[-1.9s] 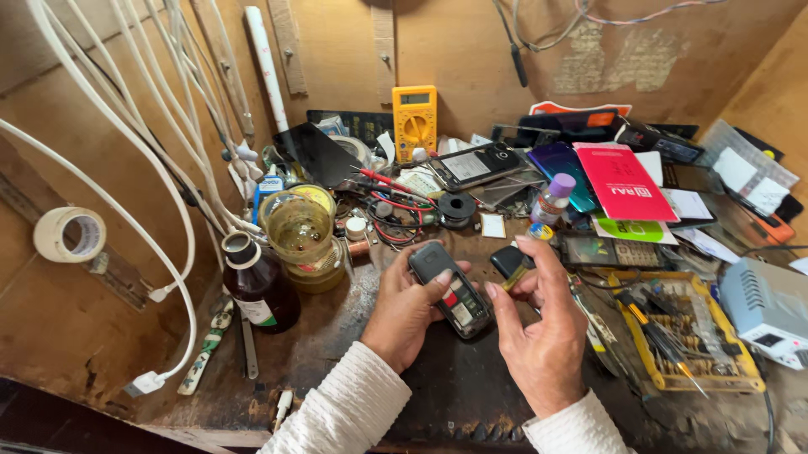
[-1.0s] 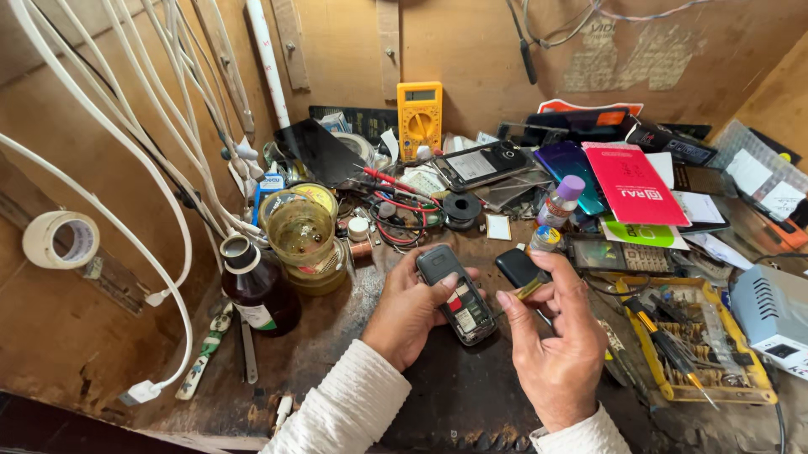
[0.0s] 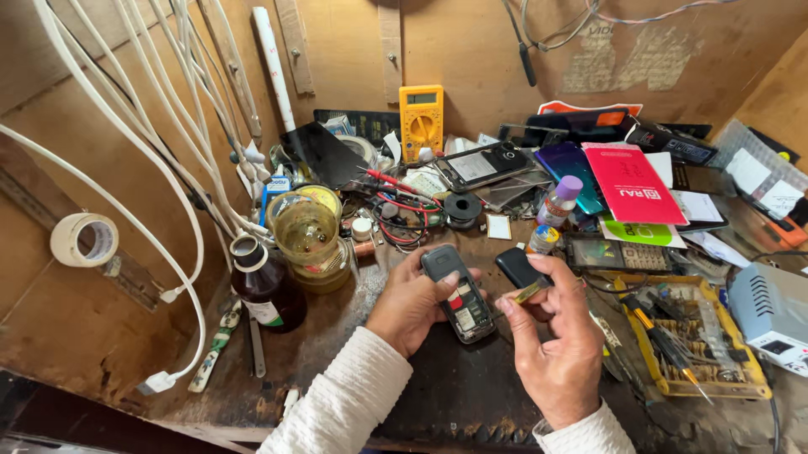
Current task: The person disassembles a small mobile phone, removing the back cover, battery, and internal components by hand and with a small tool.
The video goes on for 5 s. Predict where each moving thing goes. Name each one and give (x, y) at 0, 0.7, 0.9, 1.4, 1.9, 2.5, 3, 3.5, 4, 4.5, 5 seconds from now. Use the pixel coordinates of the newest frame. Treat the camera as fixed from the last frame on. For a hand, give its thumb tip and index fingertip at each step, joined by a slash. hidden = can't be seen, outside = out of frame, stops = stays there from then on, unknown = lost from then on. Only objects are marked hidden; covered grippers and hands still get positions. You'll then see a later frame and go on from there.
small black keypad phone: (457, 294) (459, 296) (462, 291) (459, 283) stops
small yellow-green screwdriver: (523, 294) (527, 300) (537, 295) (553, 324) (538, 323) (516, 314) (517, 298) (518, 281) (521, 272) (516, 277) (519, 281)
red SIM card: (456, 304) (457, 297) (457, 294) stops
left hand: (455, 275)/(452, 250) (468, 297)/(467, 277) (471, 292)/(468, 262) (479, 301)/(463, 246) (474, 301)/(473, 272) (475, 296)/(471, 263) (473, 304)/(469, 258) (471, 301)/(468, 263) stops
right hand: (507, 304)/(535, 260) (505, 309)/(540, 261) (513, 303)/(557, 256) (523, 311)/(553, 316) (507, 316)/(525, 321) (512, 328)/(532, 326) (533, 330)/(536, 320) (494, 278)/(510, 240) (504, 277)/(537, 228) (500, 285)/(529, 236) (506, 289)/(530, 240)

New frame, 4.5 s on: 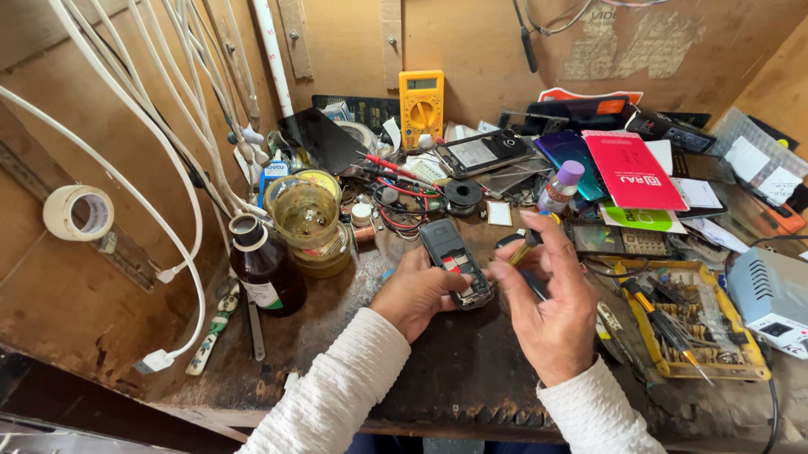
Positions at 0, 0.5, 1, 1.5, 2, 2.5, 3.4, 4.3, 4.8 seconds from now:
small black keypad phone: (456, 264) (458, 264) (456, 265) (457, 266) (457, 266) (456, 268) (455, 267) (454, 222) (469, 215)
small yellow-green screwdriver: (516, 256) (519, 260) (521, 261) (525, 260) (522, 256) (520, 263) (518, 259) (555, 262) (557, 263)
red SIM card: (454, 270) (455, 271) (454, 271) (455, 272) (454, 272) (453, 274) (453, 274) (452, 237) (448, 248)
left hand: (468, 281)/(465, 247) (468, 281)/(468, 248) (468, 282)/(468, 252) (468, 285)/(468, 249) (468, 284)/(475, 250) (466, 286)/(468, 248) (466, 285)/(466, 252) (463, 247)/(463, 221) (459, 236)/(457, 210)
right hand: (501, 264)/(531, 214) (507, 268)/(532, 218) (513, 268)/(537, 216) (510, 274)/(540, 218) (506, 269)/(534, 217) (516, 252)/(532, 213) (519, 252)/(533, 205) (563, 261)/(591, 219) (561, 262)/(590, 221)

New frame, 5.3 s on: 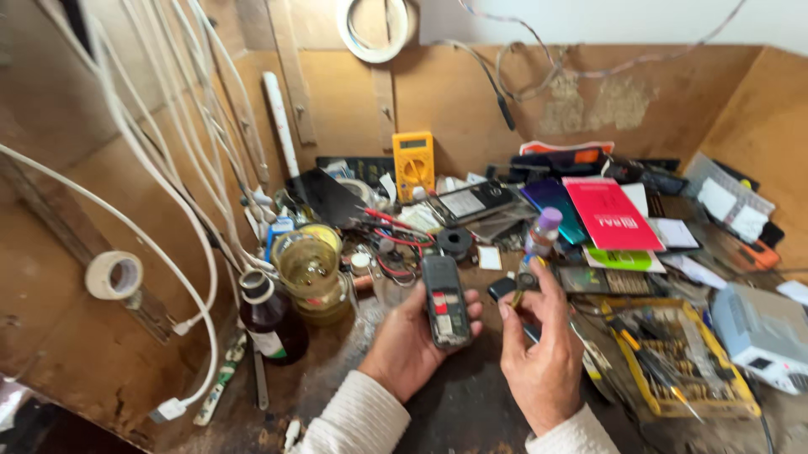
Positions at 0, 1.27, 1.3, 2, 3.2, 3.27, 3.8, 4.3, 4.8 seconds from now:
small yellow-green screwdriver: (519, 296) (478, 325) (478, 326) (462, 341) (484, 355) (471, 370) (467, 383) (494, 348) (491, 311)
red SIM card: (439, 306) (448, 313) (447, 312) (446, 317) (447, 320) (447, 319) (448, 326) (448, 334) (490, 325)
left hand: (417, 278)/(460, 282) (430, 290)/(451, 282) (429, 290)/(451, 282) (429, 290)/(454, 284) (429, 294)/(453, 283) (427, 296)/(451, 282) (430, 296)/(452, 280) stops
right hand: (509, 308)/(532, 271) (469, 320)/(455, 299) (471, 323)/(456, 300) (471, 334)/(448, 302) (464, 347)/(462, 298) (460, 362)/(455, 297) (456, 368)/(455, 307) (469, 336)/(468, 318) (470, 327)/(482, 321)

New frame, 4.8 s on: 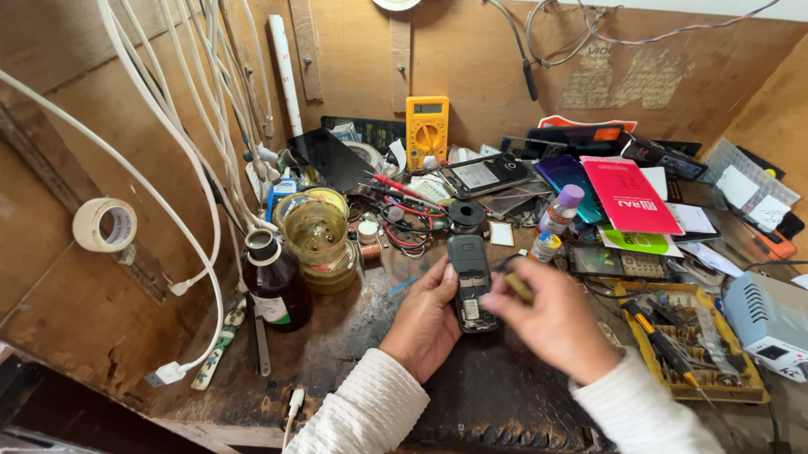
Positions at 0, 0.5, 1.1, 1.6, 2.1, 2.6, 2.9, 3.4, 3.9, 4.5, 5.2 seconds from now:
small yellow-green screwdriver: (518, 286) (576, 273) (569, 287) stops
red SIM card: (510, 301) (541, 296) stops
left hand: (450, 267)/(470, 251) (452, 263)/(475, 252) (481, 281)/(477, 257) (465, 292)/(464, 250) (468, 288)/(461, 245) (473, 272)/(451, 238) (471, 273)/(454, 240) (471, 276)/(453, 240) (468, 271)/(458, 238) (466, 262)/(455, 233) (474, 272)/(466, 250)
right hand: (488, 301)/(500, 296) (551, 277)/(564, 274) (548, 280)/(559, 265) (507, 315)/(496, 302) (507, 313)/(499, 293) (503, 309)/(491, 288) (501, 318)/(490, 294) (498, 320)/(491, 297) (498, 312)/(491, 294) (492, 294)/(487, 285) (631, 286)/(620, 280)

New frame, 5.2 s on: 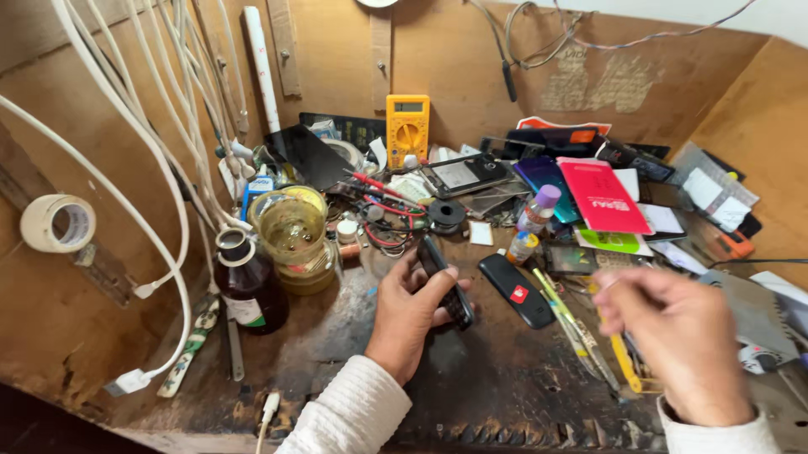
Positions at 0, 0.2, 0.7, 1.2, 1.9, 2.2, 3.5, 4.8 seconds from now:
small black keypad phone: (446, 281) (447, 284) (448, 284) (437, 275) (432, 264) (433, 264) (433, 265) (440, 265)
flat metal pry tool with blue and white band: (567, 324) (567, 324) (565, 306) (545, 302) (469, 294) (464, 290) (458, 288) (475, 285)
left hand: (449, 271)/(442, 250) (451, 274)/(441, 252) (452, 275)/(441, 250) (448, 263)/(427, 244) (435, 251)/(417, 225) (435, 250)/(416, 225) (440, 251)/(414, 222) (444, 253)/(420, 221)
right hand: (602, 282)/(591, 276) (552, 320)/(573, 318) (571, 315)/(582, 317) (558, 300)/(542, 277) (474, 301)/(473, 288) (471, 296)/(472, 283) (469, 295)/(474, 276) (478, 292)/(482, 280)

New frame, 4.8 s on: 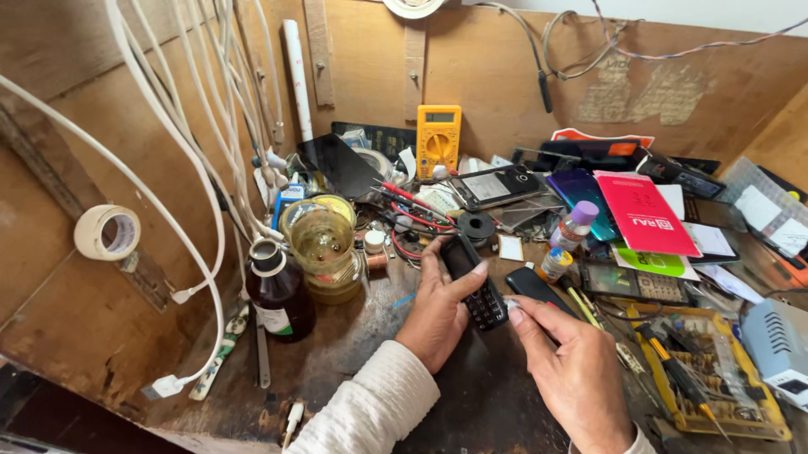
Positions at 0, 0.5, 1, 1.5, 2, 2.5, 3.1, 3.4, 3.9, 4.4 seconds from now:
small black keypad phone: (473, 281) (487, 279) (482, 281) (478, 279) (481, 288) (473, 295) stops
flat metal pry tool with blue and white band: (516, 309) (526, 313) (518, 308) (534, 299) (524, 303) (530, 309) (516, 313) (514, 315) (513, 312) (512, 309)
left hand: (479, 270)/(454, 235) (522, 338)/(458, 230) (521, 332)/(458, 229) (515, 327)/(454, 231) (482, 278)/(458, 248) (466, 273)/(450, 247) (470, 276)/(450, 250) (471, 275)/(450, 250) (472, 277)/(455, 250) (470, 273)/(457, 249)
right hand: (514, 312)/(517, 300) (523, 317)/(521, 299) (525, 310)/(510, 306) (532, 304)/(526, 266) (520, 303)/(512, 281) (525, 313)/(524, 292) (503, 312)/(512, 291) (510, 321)/(512, 296) (510, 330)/(506, 302) (515, 317)/(510, 299)

